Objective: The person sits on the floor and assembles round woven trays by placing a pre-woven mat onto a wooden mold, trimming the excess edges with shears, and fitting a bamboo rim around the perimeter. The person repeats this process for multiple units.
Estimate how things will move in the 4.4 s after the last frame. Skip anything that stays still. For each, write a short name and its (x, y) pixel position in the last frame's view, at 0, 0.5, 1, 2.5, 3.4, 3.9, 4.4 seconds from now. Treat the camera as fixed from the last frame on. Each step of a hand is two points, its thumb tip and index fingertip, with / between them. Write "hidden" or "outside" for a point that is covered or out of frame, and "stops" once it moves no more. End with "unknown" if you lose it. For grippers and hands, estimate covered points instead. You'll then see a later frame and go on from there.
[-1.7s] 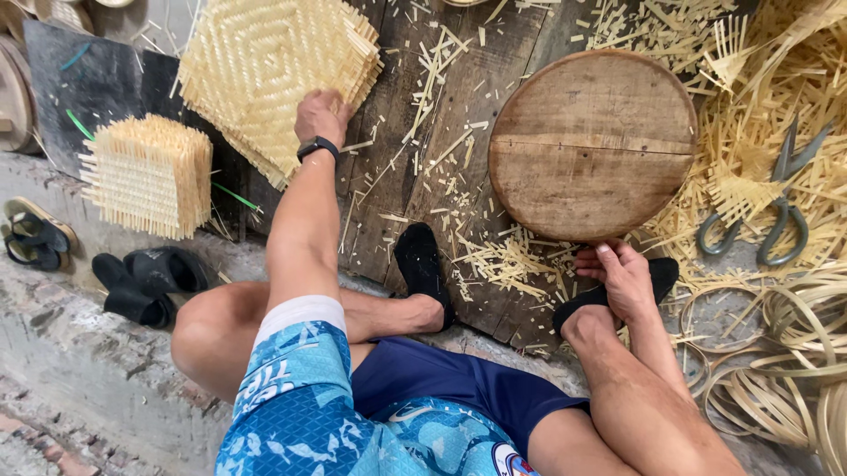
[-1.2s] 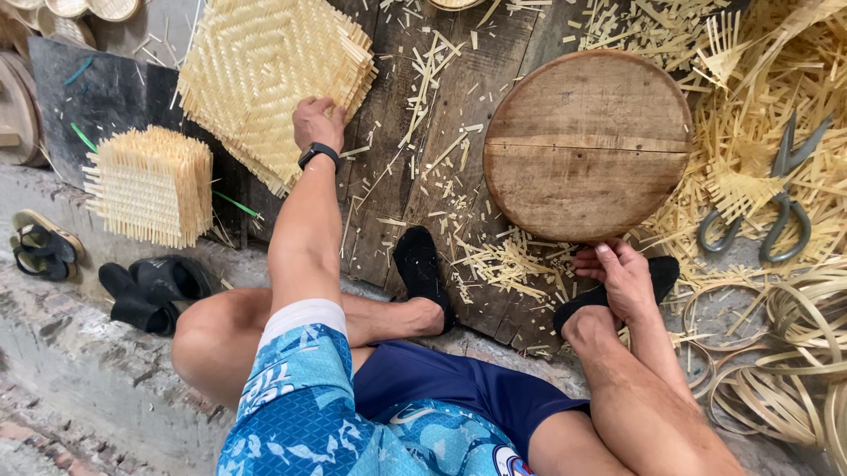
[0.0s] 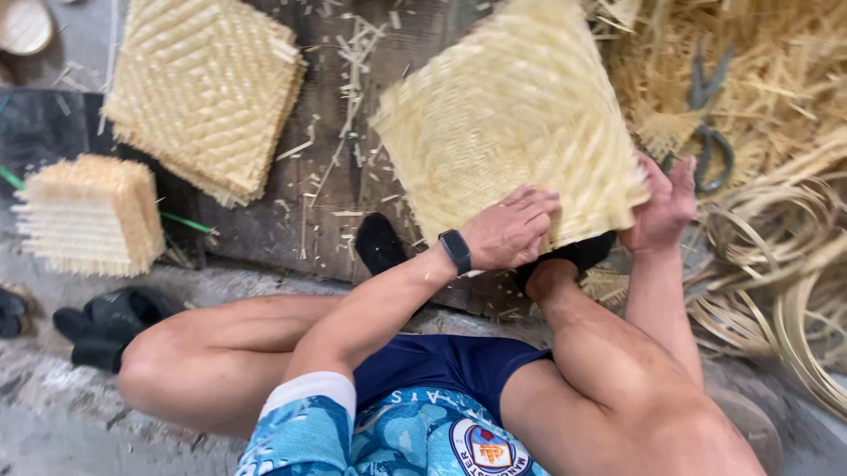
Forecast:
square woven bamboo mat: (510, 128) (515, 112) (516, 98) (525, 107) stops
bamboo rim hoop: hidden hidden hidden hidden outside outside (766, 217)
left hand: (531, 235)/(537, 225) (422, 133)/(406, 118) (429, 137)/(413, 131) (436, 139)/(414, 117) (424, 138)/(396, 116) (416, 136)/(386, 111) (551, 62)/(596, 69)
right hand: (672, 159)/(628, 162) (576, 194)/(581, 191) (512, 168)/(520, 120) (790, 360)/(811, 359) outside outside outside

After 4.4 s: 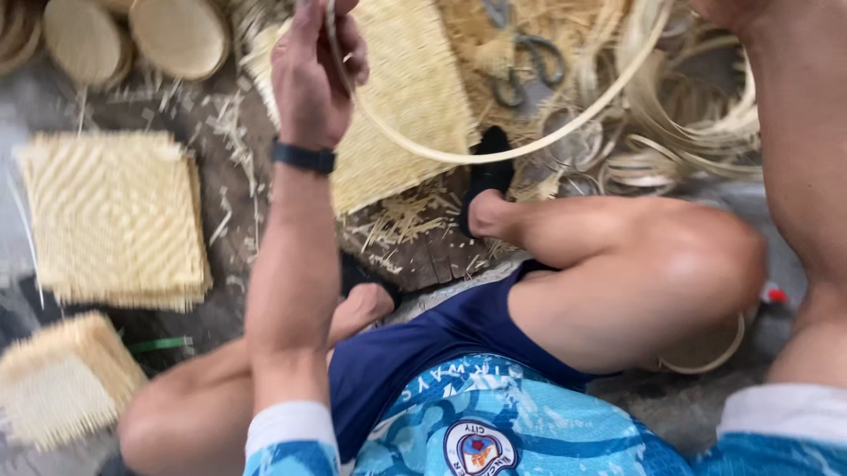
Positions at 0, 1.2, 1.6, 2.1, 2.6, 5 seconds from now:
bamboo rim hoop: (496, 33) (387, 74) (358, 95) (368, 113) (372, 107) (383, 110)
left hand: (295, 0)/(339, 1) (235, 66)/(254, 98) (269, 113)/(268, 111) (298, 129)/(292, 131) (305, 129)/(300, 131) (348, 42)/(348, 51)
right hand: outside/(707, 22) outside/(496, 13) (437, 50)/(437, 44) (437, 72)/(449, 58) (450, 69)/(453, 66) (371, 16)/(382, 24)

